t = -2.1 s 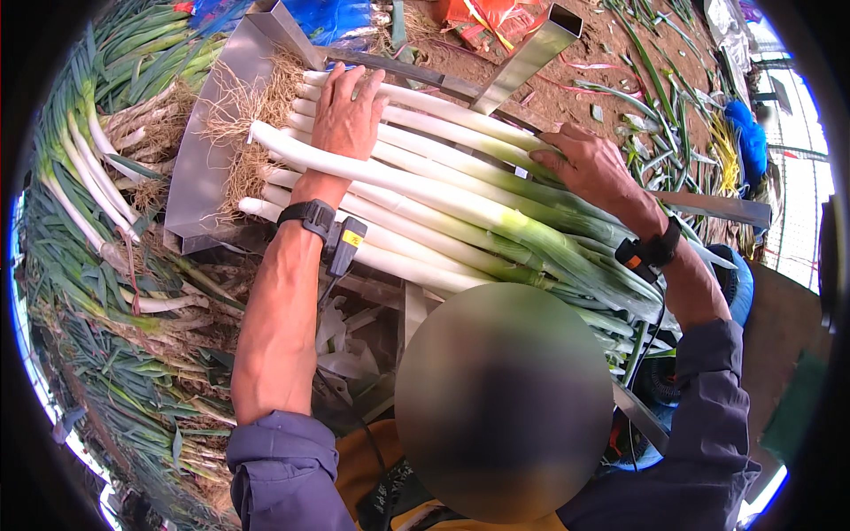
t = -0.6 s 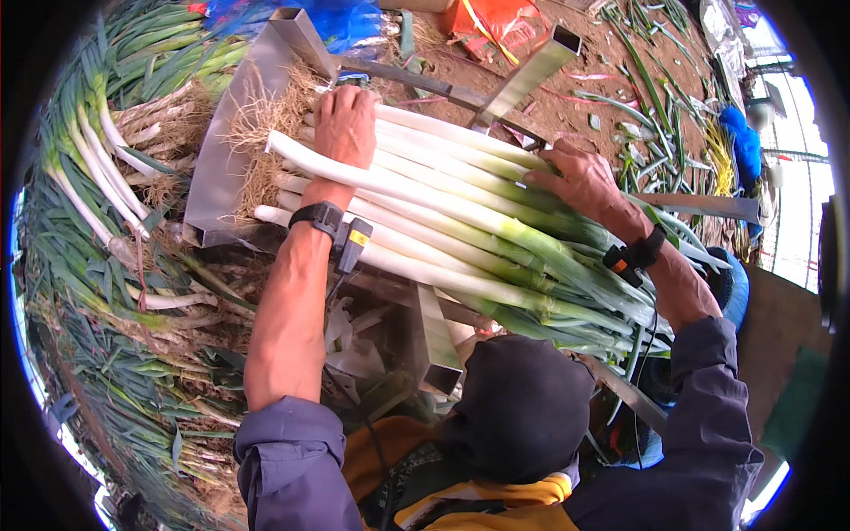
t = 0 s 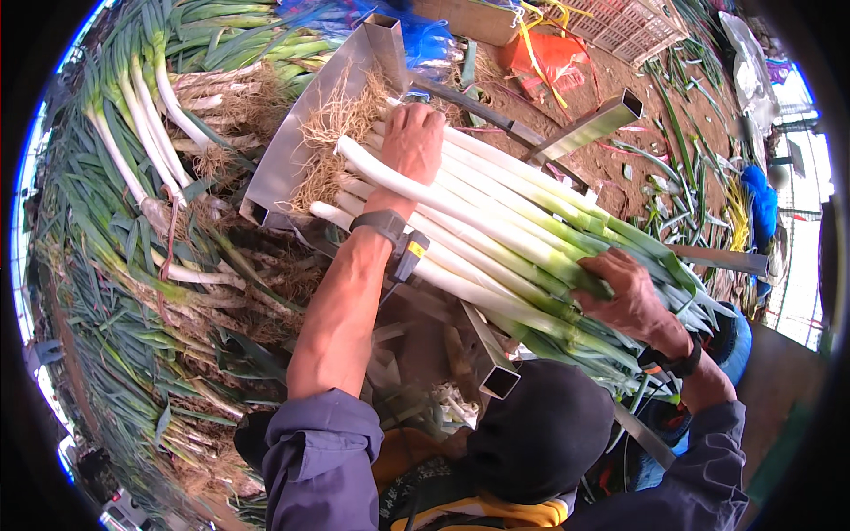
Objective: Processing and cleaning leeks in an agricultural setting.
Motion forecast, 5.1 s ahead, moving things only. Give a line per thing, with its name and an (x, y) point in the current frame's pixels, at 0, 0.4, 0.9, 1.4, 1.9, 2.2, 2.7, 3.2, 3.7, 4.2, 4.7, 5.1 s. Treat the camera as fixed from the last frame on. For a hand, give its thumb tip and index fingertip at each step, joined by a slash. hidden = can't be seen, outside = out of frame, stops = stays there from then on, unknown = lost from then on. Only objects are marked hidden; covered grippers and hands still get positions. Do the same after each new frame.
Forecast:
curved peeled leek: (531, 244) (555, 158) (534, 163) (537, 167) (540, 171) (558, 180) (556, 178) (543, 169) (559, 178) stops
long peeled leek: (511, 308) (511, 308) (511, 308) (511, 308) (511, 308) (511, 308) (511, 308) (511, 308) (511, 308) (488, 301) (475, 304) (480, 291)
left hand: (437, 128)/(438, 122) (439, 129)/(439, 121) (438, 128)/(435, 105) (436, 131)/(437, 108) (437, 132)/(439, 113) (435, 129)/(436, 113) (435, 130)/(437, 113) (435, 125)/(435, 106) (394, 167)/(397, 146) (387, 184)/(384, 162) (352, 228)/(364, 231) (387, 212)/(384, 200)
right hand: (582, 296)/(585, 260) (611, 213)/(611, 177) (579, 209)/(587, 177) (573, 199)/(577, 183) (570, 197)/(565, 186) (593, 221)/(599, 189) (598, 210)/(594, 188) (603, 209)/(594, 183) (567, 269)/(558, 249) (553, 325)/(551, 299) (580, 315)/(581, 299) (552, 316)/(564, 300)

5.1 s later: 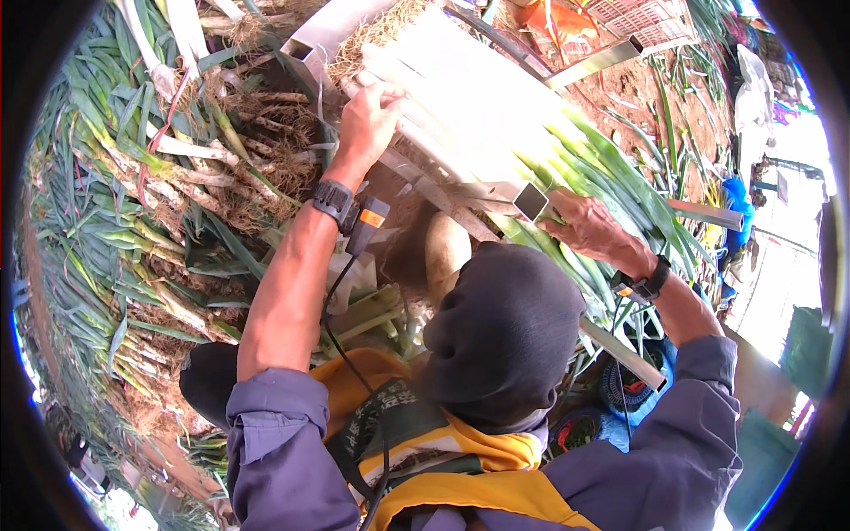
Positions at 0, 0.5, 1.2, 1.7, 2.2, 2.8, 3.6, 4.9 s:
leek with long green leaves: hidden hidden hidden hidden (159, 240) (177, 282) (171, 341) (124, 375)
left hand: (403, 100)/(400, 93) (393, 108)/(393, 101) (152, 277)/(159, 248) (104, 345)/(106, 334) (108, 426)/(102, 402) (99, 389)/(96, 373) (122, 291)/(129, 274) (73, 400)/(69, 382)
right hand: (544, 227)/(556, 214) (544, 226)/(558, 212) (595, 176)/(589, 157) (176, 511)/(99, 375) (227, 268)/(231, 257) (270, 321)/(281, 301) (352, 418)/(355, 385) (305, 335)/(316, 313)

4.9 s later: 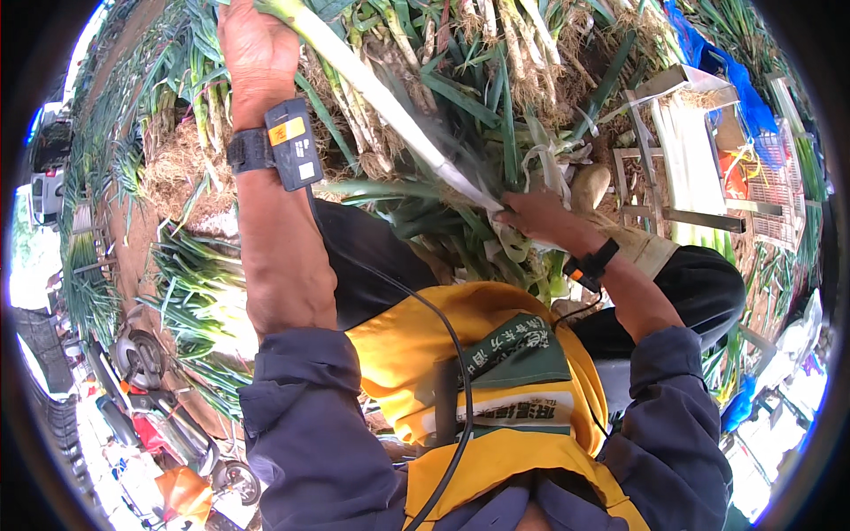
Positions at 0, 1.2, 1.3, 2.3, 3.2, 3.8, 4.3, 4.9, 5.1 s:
leek with long green leaves: (325, 42) (323, 34) (331, 34) (430, 49) (352, 26) (343, 22) (353, 17) (432, 34) (434, 38)
outer leek leaf with dirty skin: (445, 194) (446, 208) (444, 207) (418, 201) stops
outer green leek leaf: hidden hidden hidden hidden (476, 177) (461, 166) (433, 147) stops
right hand: (495, 212)/(510, 206) (506, 211)/(512, 202) (501, 202)/(506, 191) (435, 5)/outside (524, 232)/(532, 222) (423, 118)/(428, 106) (560, 132)/(564, 122) outside outside

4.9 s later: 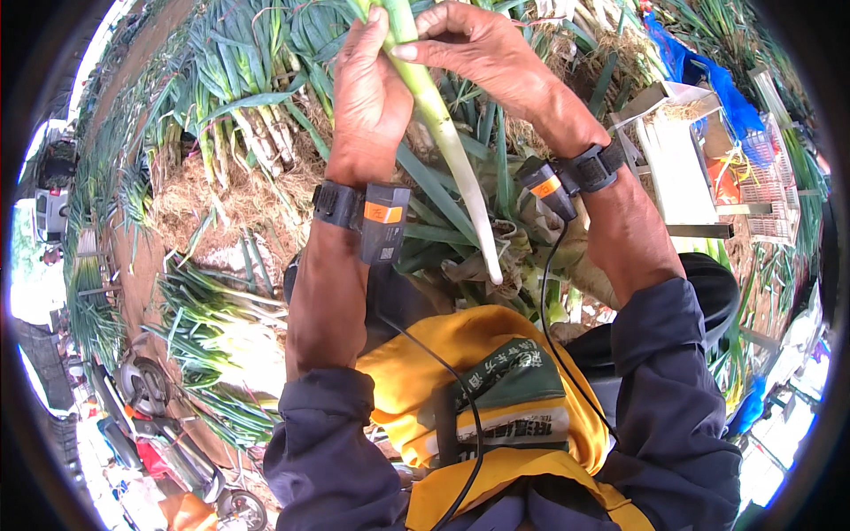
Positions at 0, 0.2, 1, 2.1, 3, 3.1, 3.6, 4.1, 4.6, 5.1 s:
leek with long green leaves: (420, 82) (422, 87) (406, 92) (398, 74) (341, 84) (335, 89) (313, 94) (295, 94) (373, 68) (408, 73)
leek leaf with white sheath: hidden hidden (464, 43) (463, 148) (421, 176) (434, 206) (505, 256) (509, 260) (535, 280) (535, 280)
left hand: (368, 18)/(387, 8) (375, 14)/(387, 5) (382, 6)/outside outside (277, 15)/(279, 1) (265, 19)/(262, 7) (244, 33)/(233, 27) (213, 47)/(200, 50) (318, 19)/outside (369, 24)/outside
right hand: (410, 51)/(416, 40) (412, 49)/(420, 38) (460, 76)/(474, 80) (468, 161)/(468, 145) (437, 185)/(416, 171) (460, 229)/(443, 224) (531, 288)/(528, 284) (532, 292)/(526, 288) (421, 112)/(426, 95) (429, 103)/(437, 97)

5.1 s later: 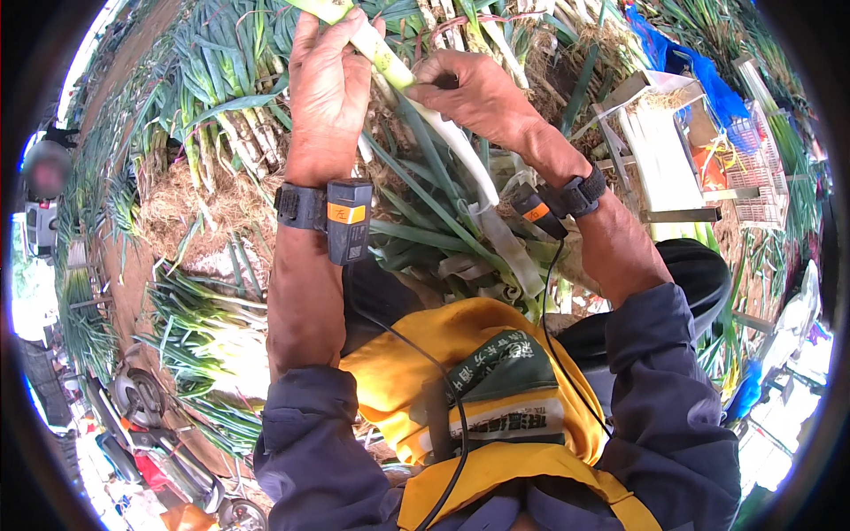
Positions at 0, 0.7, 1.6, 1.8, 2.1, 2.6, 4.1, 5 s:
leek with long green leaves: (390, 66) (393, 50) (312, 52) (309, 53) (298, 69) (299, 65) (401, 47) (366, 53)
thin white leek skin: hidden (415, 72) (483, 207) (496, 224) (506, 248) stops
left hand: (351, 19)/outside (385, 20)/outside outside (220, 4)/outside (211, 28)/(219, 17) (229, 36)/(245, 21) outside (276, 0)/outside
right hand: (411, 95)/(419, 89) (421, 78)/(424, 67) (512, 242)/(513, 235) (523, 274)/(530, 267) (489, 174)/(498, 147) (537, 175)/(541, 163) (402, 42)/(390, 14) (445, 84)/(460, 88)

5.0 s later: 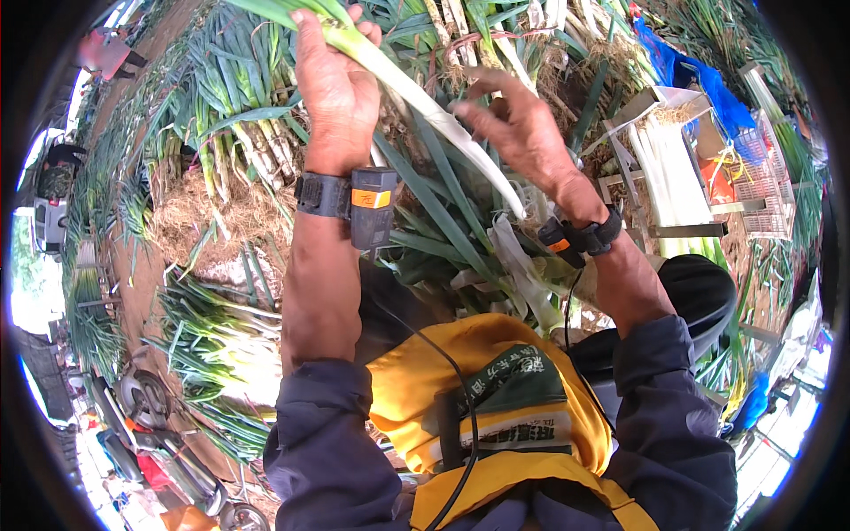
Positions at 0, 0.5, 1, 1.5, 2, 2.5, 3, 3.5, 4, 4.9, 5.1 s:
leek with long green leaves: (385, 72) (359, 77) (340, 76) (398, 70) (702, 57) (784, 210) (709, 236) (705, 246) hidden hidden hidden
left hand: (296, 16)/(340, 9) (303, 28)/(300, 26) (230, 96)/(253, 78) (273, 83)/(309, 57) (471, 37)/(498, 49) (449, 64)/(459, 70) (479, 88)/(483, 96) (512, 106)/(518, 112) (557, 133)/(565, 141) (550, 136)/(569, 148) (549, 136)/(563, 153)
right hand: (462, 105)/(476, 108) (585, 74)/(574, 79) (482, 286)/(482, 282) (465, 126)/(469, 107) (690, 54)/(684, 50) (779, 232)/(784, 226) (696, 268)/(702, 268) (708, 288)/(714, 286) (724, 255)/(720, 242) (416, 159)/(420, 158) (424, 152)/(434, 148)

